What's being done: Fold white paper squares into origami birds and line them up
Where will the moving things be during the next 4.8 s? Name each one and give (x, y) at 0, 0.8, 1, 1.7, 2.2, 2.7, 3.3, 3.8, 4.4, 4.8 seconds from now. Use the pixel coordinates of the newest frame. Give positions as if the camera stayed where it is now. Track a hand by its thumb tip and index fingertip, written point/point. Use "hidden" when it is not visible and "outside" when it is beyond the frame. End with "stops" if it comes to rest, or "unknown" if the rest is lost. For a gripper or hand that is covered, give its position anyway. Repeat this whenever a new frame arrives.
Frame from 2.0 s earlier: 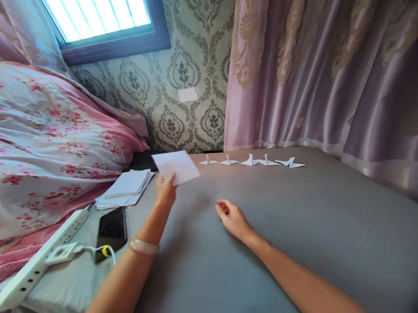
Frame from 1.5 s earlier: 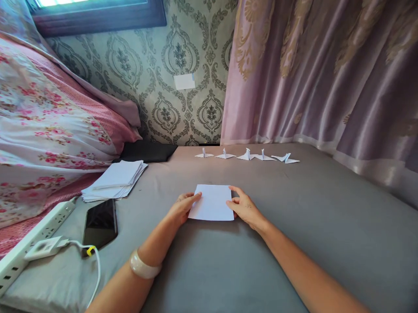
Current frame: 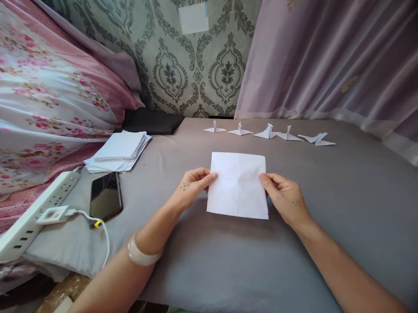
white paper square: (238, 184) (228, 182) stops
left hand: (217, 174)/(215, 182) (200, 189)/(215, 186) (212, 190)/(211, 189) (212, 182)/(209, 187) (212, 183)/(209, 188) (211, 181)/(208, 188) (212, 181)/(211, 180) (215, 185)/(217, 183) (210, 186)/(219, 187) (214, 192)/(220, 194)
right hand: (261, 175)/(256, 181) (251, 191)/(245, 192) (250, 188)/(249, 195) (247, 184)/(253, 193) (247, 182)/(252, 192) (246, 182)/(253, 192) (247, 183)/(243, 183) (222, 202)/(220, 185) (221, 205)/(223, 188) (232, 203)/(241, 193)

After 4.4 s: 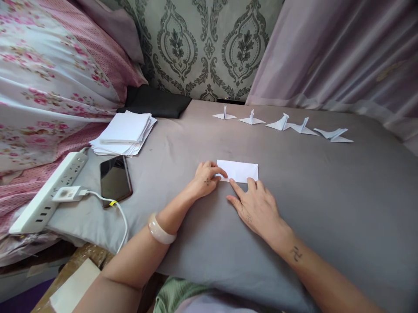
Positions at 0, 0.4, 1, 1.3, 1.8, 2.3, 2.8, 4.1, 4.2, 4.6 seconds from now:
white paper square: (238, 171) (239, 172) (238, 172) (238, 172) (223, 169) (229, 173) (230, 178) (238, 174) (237, 179) (237, 179)
left hand: (218, 177)/(227, 178) (222, 184)/(227, 185) (226, 186)/(218, 188) (223, 176)/(217, 185) (226, 176)/(227, 181) (216, 175)/(216, 168) (232, 168)/(224, 178) (220, 172)/(216, 173) (218, 174)/(217, 166) (209, 181)/(224, 176)
right hand: (229, 197)/(232, 180) (240, 196)/(249, 187) (249, 195)/(256, 196) (270, 179)/(267, 186) (242, 187)/(237, 185) (244, 180)/(243, 169) (251, 189)/(242, 188) (265, 186)/(259, 179) (263, 189)/(255, 186) (268, 199)/(251, 187)

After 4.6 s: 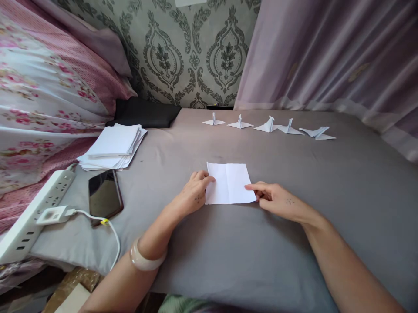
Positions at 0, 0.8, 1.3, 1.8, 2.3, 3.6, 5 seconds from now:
left hand: (201, 188)/(216, 182) (208, 188)/(222, 184) (218, 187)/(213, 198) (213, 177)/(208, 186) (211, 174)/(208, 183) (211, 174)/(208, 183) (218, 185)/(217, 175)
right hand: (260, 202)/(243, 190) (256, 192)/(242, 178) (251, 188)/(249, 196) (246, 176)/(253, 187) (246, 176)/(255, 187) (245, 175)/(254, 186) (228, 198)/(224, 182)

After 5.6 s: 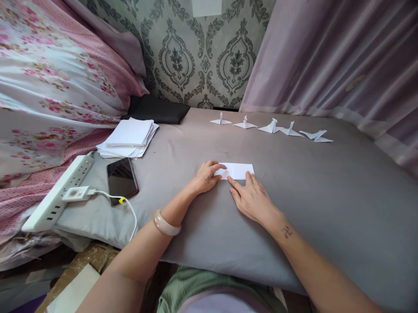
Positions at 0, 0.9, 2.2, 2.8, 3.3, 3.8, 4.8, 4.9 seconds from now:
white paper square: (234, 171) (234, 171) (237, 161) (238, 162) (227, 162) stops
left hand: (219, 176)/(226, 169) (205, 181)/(219, 179) (228, 166)/(231, 165) (228, 170)/(228, 159) (216, 165)/(211, 157) (224, 168)/(226, 158) (226, 176)/(231, 175) (228, 175)/(234, 176)
right hand: (234, 190)/(230, 177) (248, 190)/(252, 180) (254, 170)/(253, 164) (249, 169)/(247, 164) (258, 170)/(255, 163) (254, 183)/(242, 176) stops

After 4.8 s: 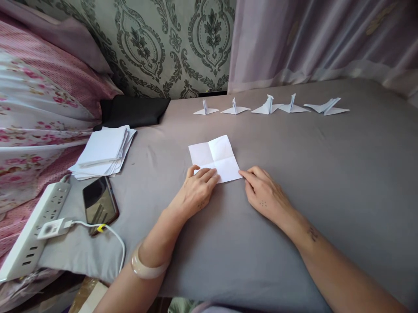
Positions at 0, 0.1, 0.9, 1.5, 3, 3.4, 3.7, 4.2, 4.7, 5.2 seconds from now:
left hand: (214, 183)/(221, 179) (216, 181)/(224, 179) (224, 185)/(222, 186) (226, 179)/(220, 185) (226, 176)/(220, 185) (215, 179)/(211, 178) (212, 179)/(209, 179) (213, 176)/(211, 173) (212, 179)/(211, 178) (214, 175)/(213, 176)
right hand: (250, 182)/(238, 174) (249, 182)/(237, 174) (240, 188)/(238, 188) (241, 184)/(239, 186) (239, 185)/(228, 186) (234, 190)/(226, 187) (228, 192)/(223, 180) (226, 190)/(221, 178) (230, 194)/(229, 190) (225, 194)/(219, 181)

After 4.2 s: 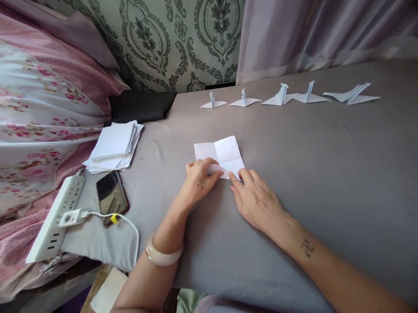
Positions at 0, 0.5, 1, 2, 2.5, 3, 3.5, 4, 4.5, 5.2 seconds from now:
white paper square: (218, 160) (218, 161) (217, 161) (241, 163) (237, 165) (237, 163) (237, 163) (236, 163) (236, 161) (233, 158)
left hand: (220, 171)/(218, 168) (220, 174)/(219, 173) (221, 170)/(221, 171) (226, 177)/(228, 176) (197, 178)/(204, 180) (212, 176)/(210, 179) (208, 175)/(208, 177) (203, 176)/(210, 174) (200, 180)/(212, 178) (207, 177)/(210, 181)
right hand: (234, 187)/(229, 174) (239, 191)/(237, 186) (233, 191)/(227, 177) (255, 184)/(250, 187) (241, 187)/(238, 187) (236, 184)/(238, 189) (239, 187)/(237, 186) (238, 185)/(239, 189) (233, 182)/(237, 187) (232, 171)/(243, 179)

